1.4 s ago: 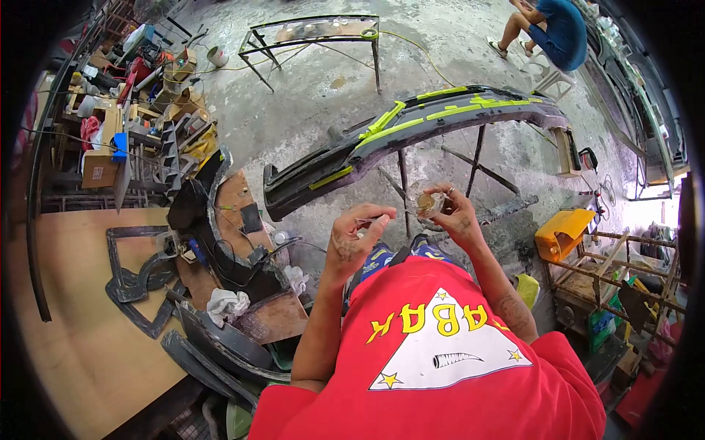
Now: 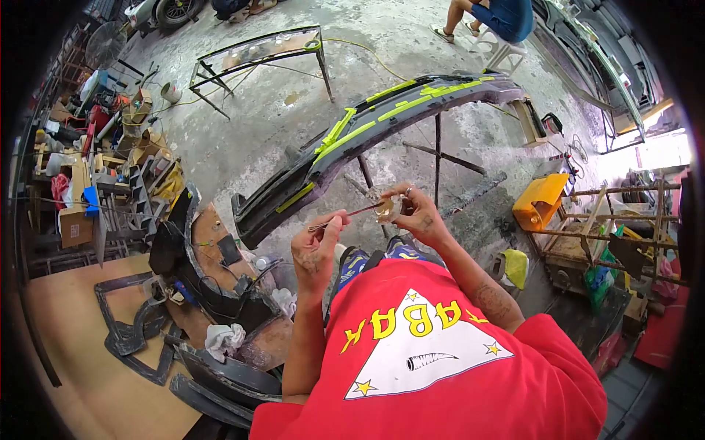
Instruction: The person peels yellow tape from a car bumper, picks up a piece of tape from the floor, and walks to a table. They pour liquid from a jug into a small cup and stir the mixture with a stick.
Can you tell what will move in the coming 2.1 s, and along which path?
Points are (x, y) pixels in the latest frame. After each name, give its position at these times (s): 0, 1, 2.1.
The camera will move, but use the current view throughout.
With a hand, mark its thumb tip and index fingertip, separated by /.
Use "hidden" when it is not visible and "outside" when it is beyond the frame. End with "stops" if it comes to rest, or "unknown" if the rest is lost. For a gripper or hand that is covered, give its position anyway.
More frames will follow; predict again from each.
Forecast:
small clear plastic cup: (389, 209) (404, 212) (444, 191)
thin stirring stick: (350, 214) (368, 216) (419, 202)
left hand: (336, 218)/(343, 211) (358, 216)/(364, 210) (413, 202)/(415, 196)
right hand: (384, 217)/(386, 194) (400, 221)/(398, 200) (449, 201)/(435, 183)

